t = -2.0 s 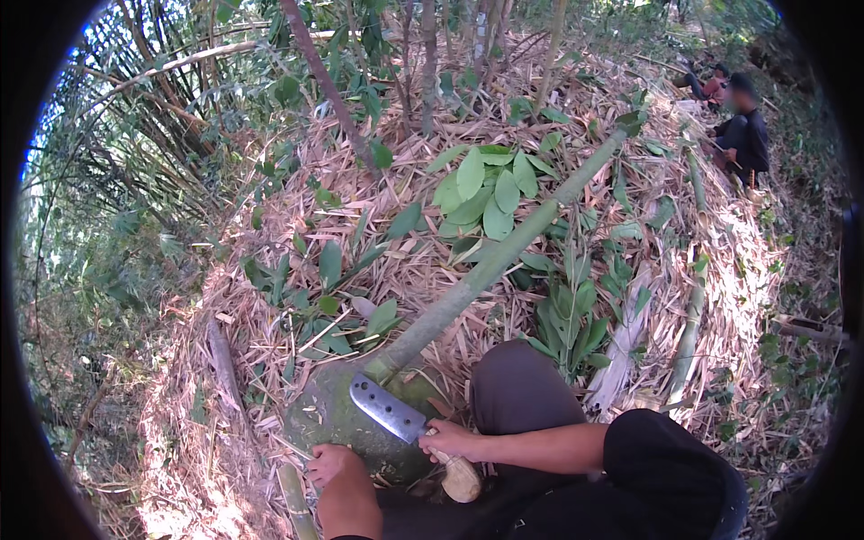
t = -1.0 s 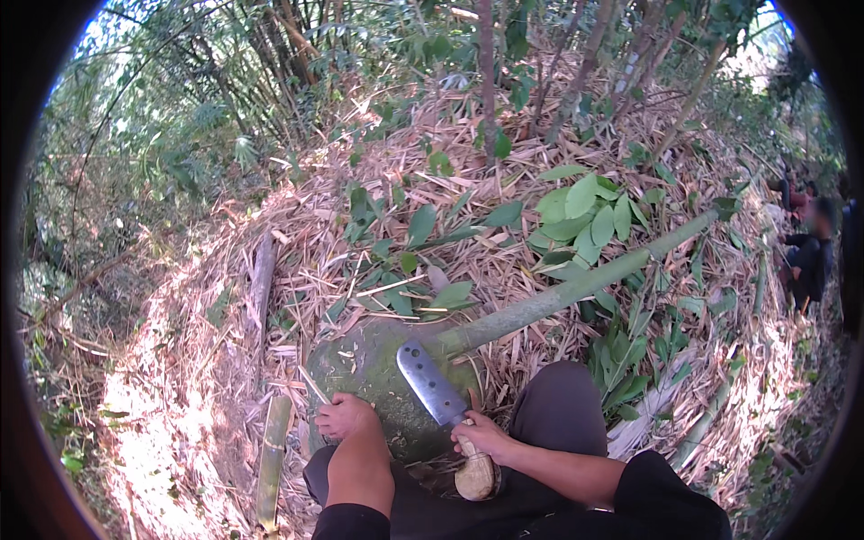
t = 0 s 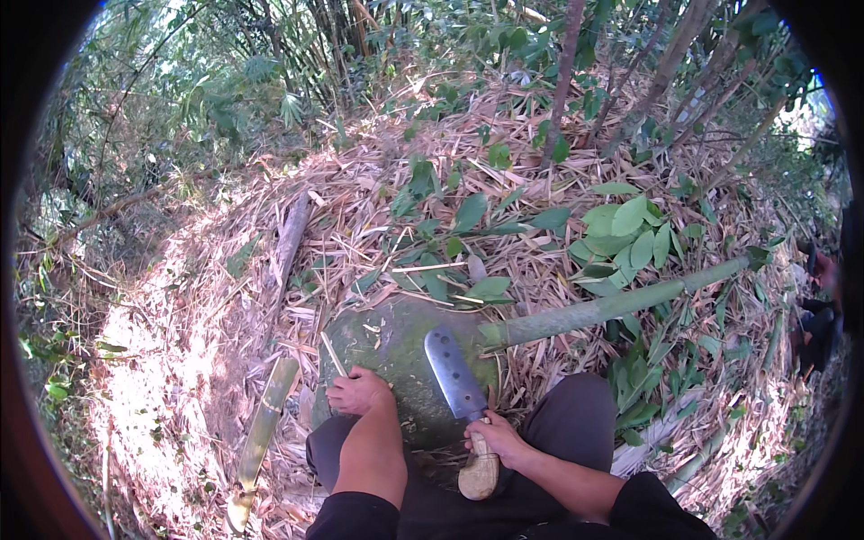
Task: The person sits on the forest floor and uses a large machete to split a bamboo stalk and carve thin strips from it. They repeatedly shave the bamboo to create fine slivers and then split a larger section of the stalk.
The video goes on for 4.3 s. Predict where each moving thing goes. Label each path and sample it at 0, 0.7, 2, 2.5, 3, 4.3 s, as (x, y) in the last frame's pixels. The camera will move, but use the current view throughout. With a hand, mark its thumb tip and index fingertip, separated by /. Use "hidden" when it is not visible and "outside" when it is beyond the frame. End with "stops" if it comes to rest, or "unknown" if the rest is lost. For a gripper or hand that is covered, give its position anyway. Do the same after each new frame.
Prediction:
right hand: (468, 426)/(469, 418) (468, 427)/(469, 422) (457, 420)/(459, 421) (451, 420)/(452, 421) (455, 422)/(456, 417) (465, 428)/(465, 423)

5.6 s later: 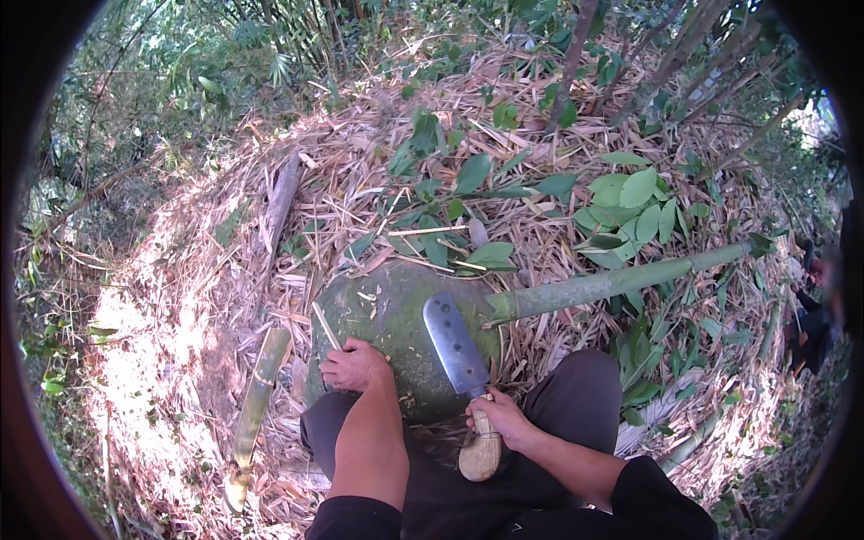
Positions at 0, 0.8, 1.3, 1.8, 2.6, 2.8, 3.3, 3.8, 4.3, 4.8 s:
right hand: (471, 405)/(472, 399) (472, 405)/(472, 399) (471, 404)/(471, 397) (461, 404)/(461, 398) (456, 404)/(458, 391) (455, 403)/(456, 390) (455, 402)/(455, 393) (458, 404)/(459, 399) stops

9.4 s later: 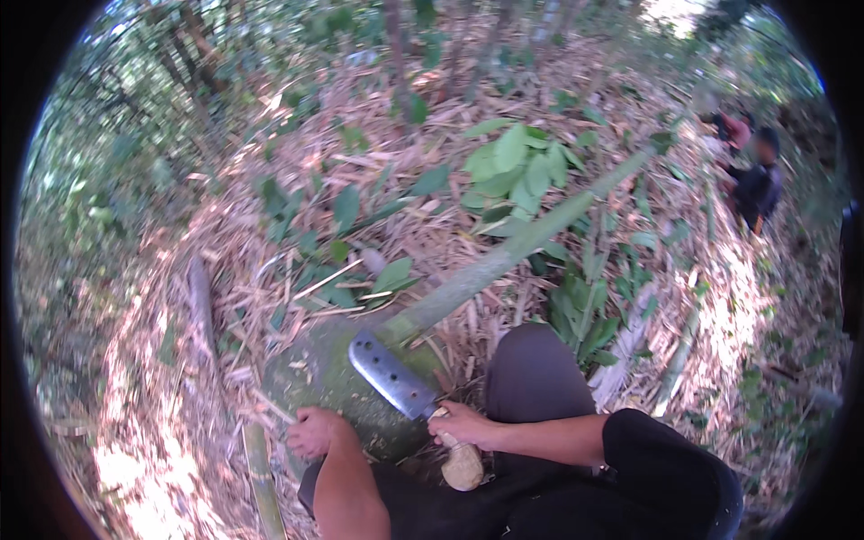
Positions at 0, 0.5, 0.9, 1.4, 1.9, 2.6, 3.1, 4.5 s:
machete with perforated blade and wooden handle: (412, 396) (415, 394) (418, 392) (422, 398) (422, 400) (427, 393) (418, 401) (395, 363)
short thin bamboo strip: hidden (298, 418) (296, 416) (298, 414) (297, 412) (301, 407) (309, 396) (294, 408)
right hand: (429, 427)/(429, 421) (438, 426)/(438, 419) (441, 426)/(442, 418) (445, 432)/(443, 422) (444, 435)/(445, 428) (447, 429)/(448, 416) (436, 418)/(438, 415) (431, 352)/(426, 323)

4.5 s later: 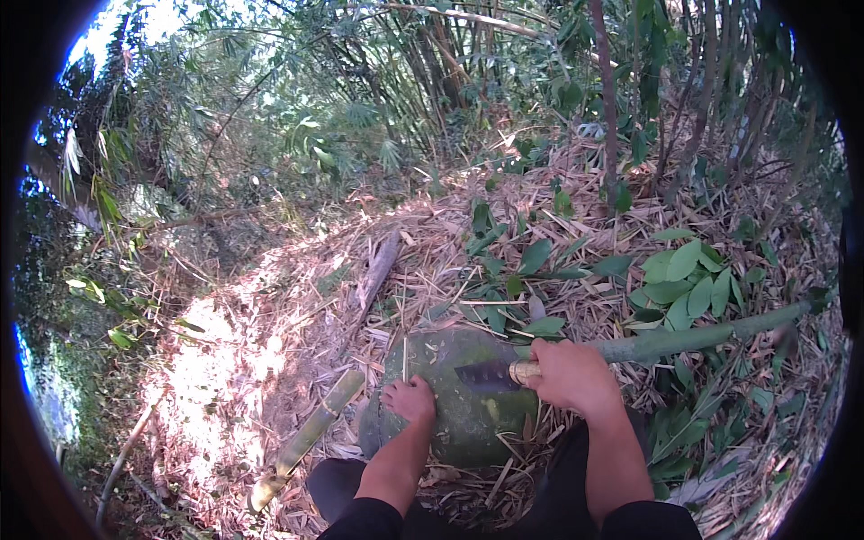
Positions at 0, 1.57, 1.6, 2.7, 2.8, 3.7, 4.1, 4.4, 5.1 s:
machete with perforated blade and wooden handle: (505, 373) (500, 404) (498, 405) (495, 402) (489, 396) (471, 380) (450, 389) stops
short thin bamboo strip: (405, 375) (423, 419) (422, 420) (417, 393) (418, 393) (456, 412) stops
left hand: (412, 381)/(404, 386) (424, 425)/(433, 432) (424, 427)/(433, 434) (427, 401)/(429, 392) (428, 401)/(429, 390) (463, 415)/(457, 405) stops
right hand: (534, 380)/(544, 359) (537, 442)/(543, 413) (535, 442)/(541, 412) (520, 432)/(529, 408) (514, 428)/(524, 402) (490, 426)/(493, 420) (472, 421)/(483, 421) stops

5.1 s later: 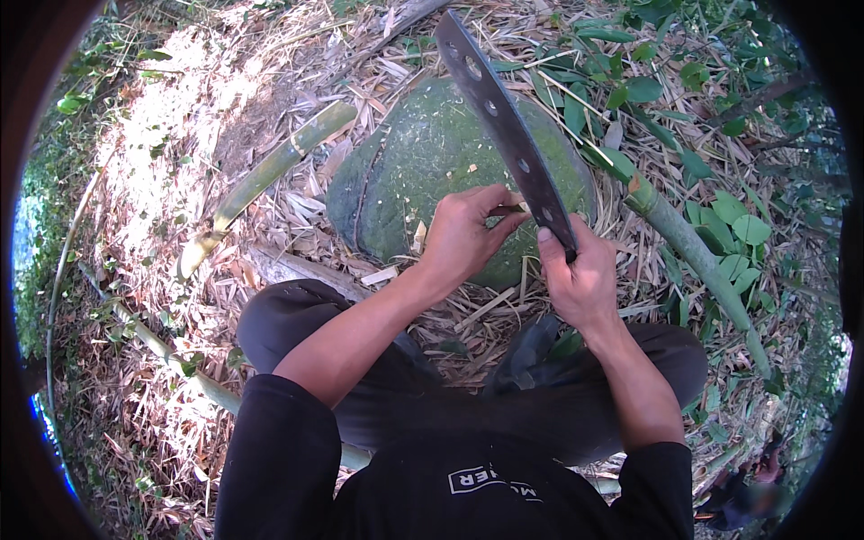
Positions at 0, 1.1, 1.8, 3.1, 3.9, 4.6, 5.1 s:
machete with perforated blade and wooden handle: (531, 173) (528, 172) (523, 176) (535, 164) (541, 159) (546, 148) (538, 159)
short thin bamboo strip: (509, 209) (510, 210) (513, 210) (520, 196) (515, 195) (533, 187) (534, 187)
left hand: (518, 217)/(511, 203) (520, 219)/(511, 203) (511, 220)/(515, 203) (514, 203)/(522, 183) (505, 204)/(499, 175) (484, 187)/(481, 177) (476, 174)/(475, 172)
right hand: (541, 231)/(551, 241) (542, 233)/(550, 236) (537, 238)/(545, 240) (537, 224)/(547, 233) (548, 215)/(555, 233) (556, 199)/(564, 217) (547, 201)/(556, 221)

